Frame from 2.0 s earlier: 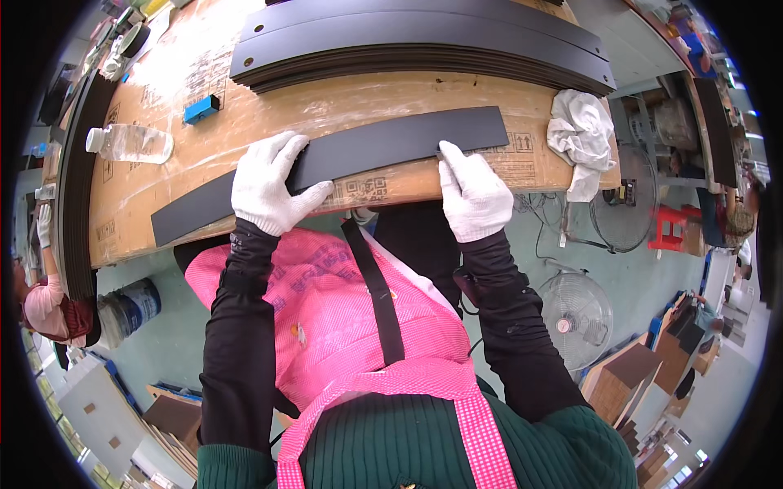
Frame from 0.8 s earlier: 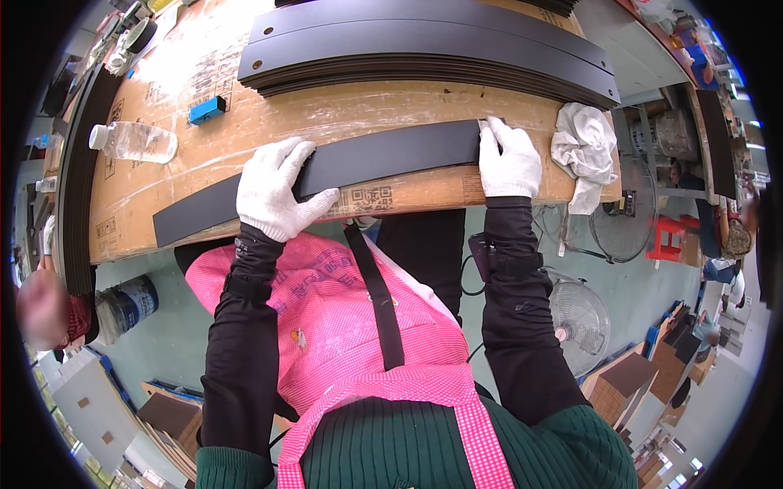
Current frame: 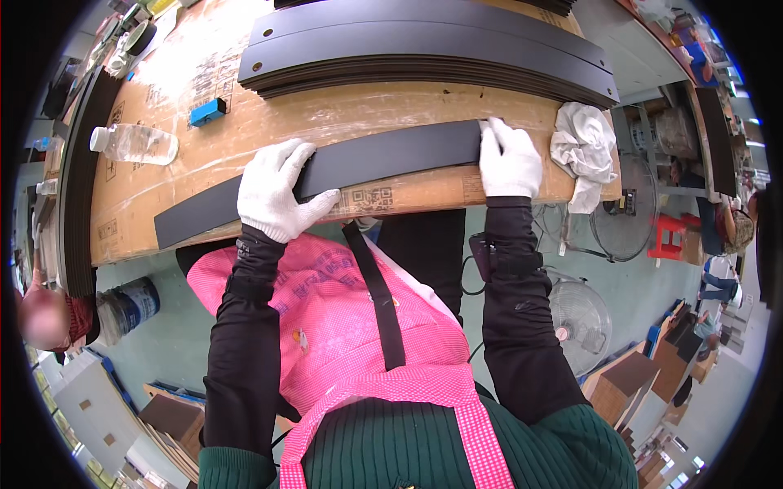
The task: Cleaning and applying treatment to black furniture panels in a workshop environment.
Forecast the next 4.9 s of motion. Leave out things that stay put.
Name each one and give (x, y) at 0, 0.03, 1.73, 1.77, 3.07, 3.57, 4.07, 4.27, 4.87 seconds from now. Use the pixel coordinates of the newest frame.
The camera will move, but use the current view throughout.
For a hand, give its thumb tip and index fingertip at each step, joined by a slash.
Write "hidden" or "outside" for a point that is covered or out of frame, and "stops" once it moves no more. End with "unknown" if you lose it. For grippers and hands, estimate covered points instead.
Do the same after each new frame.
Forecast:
black-handled scraper knife: (483, 126) (478, 126) (463, 125) (469, 125) (518, 122) (510, 116) (495, 127) (487, 127) (495, 126)
right hand: (485, 129)/(491, 118) (483, 129)/(488, 118) (476, 129)/(479, 119) (479, 128)/(482, 119) (514, 122)/(518, 114) (515, 119)/(517, 112) (497, 131)/(500, 119) (490, 134)/(492, 122) (497, 132)/(499, 122)

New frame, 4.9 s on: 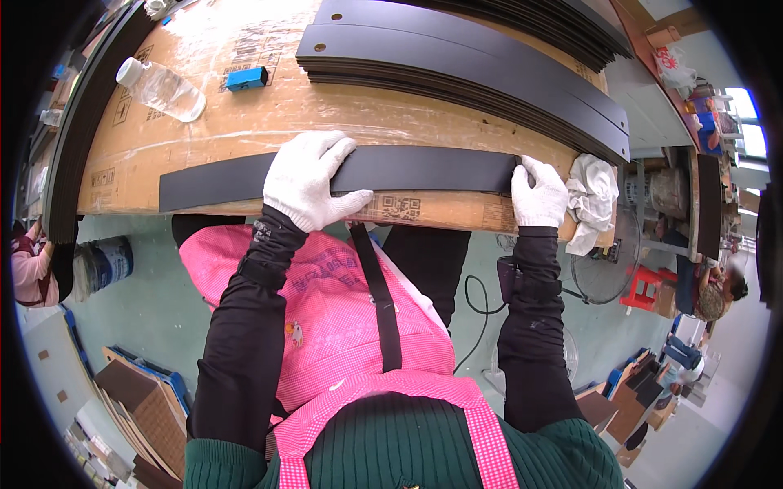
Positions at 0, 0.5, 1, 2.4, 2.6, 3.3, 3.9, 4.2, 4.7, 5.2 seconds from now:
white cleaning cloth: (592, 197) (592, 197) (592, 197) (592, 197) (592, 197) (592, 197) (580, 182) (536, 144) (570, 178) (547, 185)
black-handled scraper knife: (519, 161) (517, 161) (518, 160) (507, 158) (511, 159) (332, 103) stops
right hand: (518, 168)/(520, 158) (518, 165)/(520, 156) (520, 166)/(522, 158) (509, 163)/(513, 154) (512, 163)/(515, 155) (400, 114)/(402, 100) (584, 178)/(605, 174) (537, 153)/(552, 133) (544, 171)/(556, 164) (557, 190)/(548, 172)

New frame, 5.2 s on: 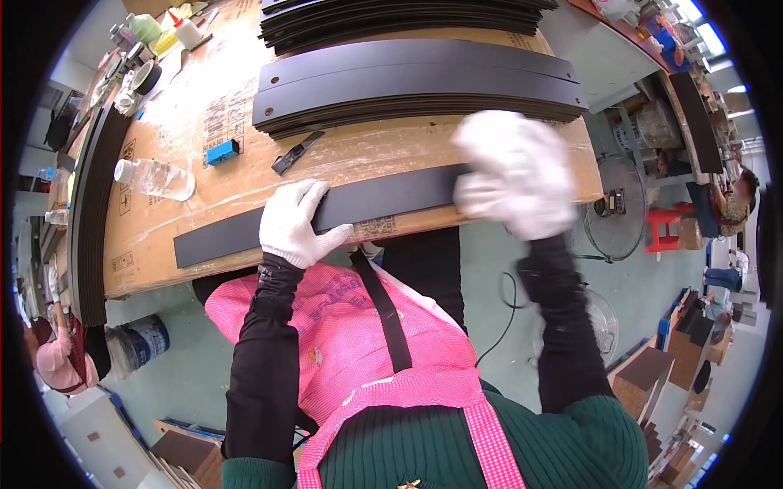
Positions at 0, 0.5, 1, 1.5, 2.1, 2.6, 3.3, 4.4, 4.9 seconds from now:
white cleaning cloth: (499, 161) (533, 157) (558, 169) (593, 155) (603, 180) (486, 168) (499, 152) (499, 149) (516, 141)
left hand: (340, 227)/(326, 186) (339, 226)/(319, 187) (335, 225)/(318, 187) (329, 225)/(309, 188) (338, 223)/(316, 186) (382, 212)/(355, 177) stops
right hand: (514, 162)/(505, 148) (543, 157)/(551, 164) (549, 172)/(554, 149) (580, 147)/(583, 154) (593, 177)/(604, 162) (480, 161)/(483, 146) (495, 140)/(501, 131) (495, 139)/(494, 128) (520, 139)/(520, 129)

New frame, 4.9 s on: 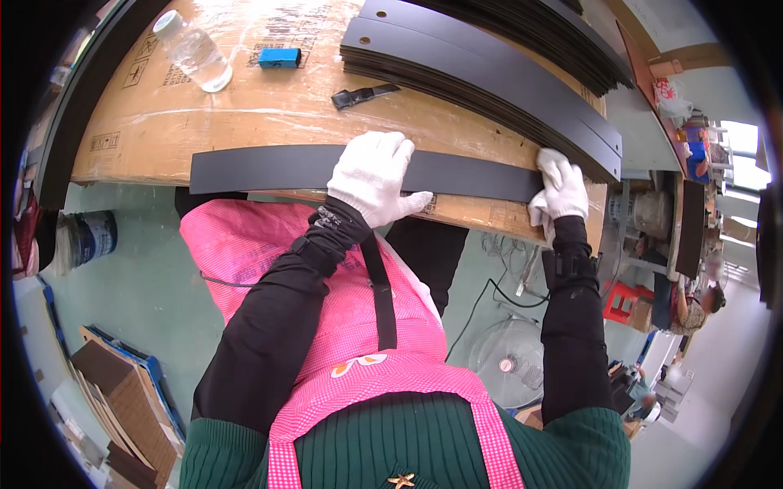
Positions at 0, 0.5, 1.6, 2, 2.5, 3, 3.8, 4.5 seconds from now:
long black furniture panel: (391, 169) (394, 168) (421, 169) (440, 168) (440, 168) (440, 168) (440, 168) (404, 155)
white cleaning cloth: (549, 180) (484, 193) (591, 267) (536, 189) (440, 172) (291, 156) (359, 226) (347, 161)
left hand: (426, 193)/(414, 146) (419, 192)/(409, 145) (449, 194)/(436, 151) (450, 223)/(447, 194) (294, 264)/(268, 273) (246, 237)/(230, 259) (247, 220)/(237, 239) (321, 169)/(311, 119)
right hand: (552, 179)/(555, 171) (491, 201)/(491, 183) (605, 250)/(609, 243) (529, 185)/(542, 177) (435, 182)/(456, 153) (290, 187)/(288, 149) (367, 234)/(362, 223) (372, 195)/(325, 158)

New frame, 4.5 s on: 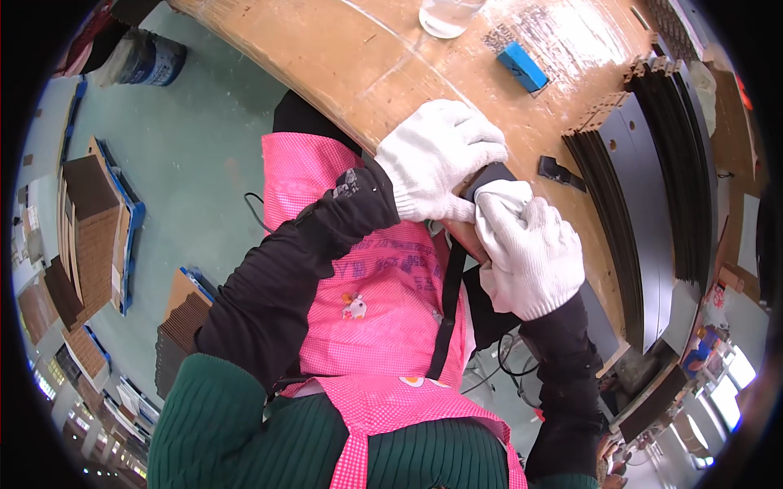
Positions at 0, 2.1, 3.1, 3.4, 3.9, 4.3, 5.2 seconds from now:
long black furniture panel: (551, 254) (551, 252) (550, 251) (548, 250) (549, 249) (546, 244) (569, 280)
white cleaning cloth: (502, 218) (497, 212) (494, 205) (496, 204) (498, 203) (497, 200) (582, 356)
left hand: (471, 204)/(501, 152) (470, 212)/(502, 156) (472, 211)/(501, 156) (474, 209)/(499, 153) (479, 208)/(501, 153) (471, 206)/(497, 154) (530, 270)/(568, 240)
right hand: (498, 262)/(486, 200) (494, 245)/(479, 203) (493, 240)/(478, 198) (491, 237)/(479, 190) (491, 234)/(482, 189) (489, 233)/(484, 184) (598, 350)/(607, 348)

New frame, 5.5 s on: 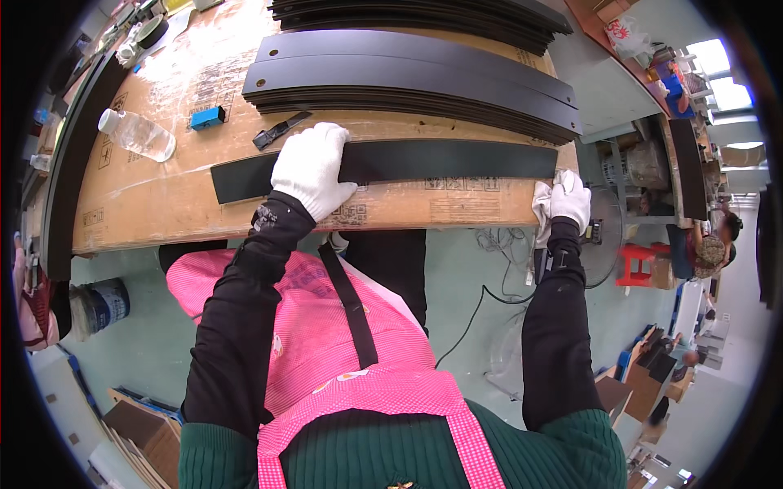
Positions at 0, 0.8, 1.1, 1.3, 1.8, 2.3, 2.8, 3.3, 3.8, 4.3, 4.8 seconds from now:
long black furniture panel: (398, 160) (390, 162) (388, 166) (392, 169) (380, 173) (380, 173) (390, 170) (390, 175) outside outside outside
white cleaning cloth: (547, 203) (339, 174) (526, 184) (574, 212) (348, 170) (255, 188) (567, 191) (540, 196) stops
left hand: (346, 182)/(343, 144) (313, 179)/(299, 140) (318, 187)/(303, 142) (320, 195)/(304, 150) (352, 264)/(342, 221) (345, 304)/(338, 285) (382, 208)/(359, 150) (363, 204)/(368, 149) outside outside (399, 120)/(410, 55)
right hand: (556, 183)/(568, 172) (315, 184)/(312, 157) (525, 171)/(529, 167) (580, 189)/(586, 190) (344, 177)/(336, 164) (259, 198)/(242, 183) (564, 165)/(572, 168) (555, 184)/(571, 177) (549, 187)/(566, 177) stops

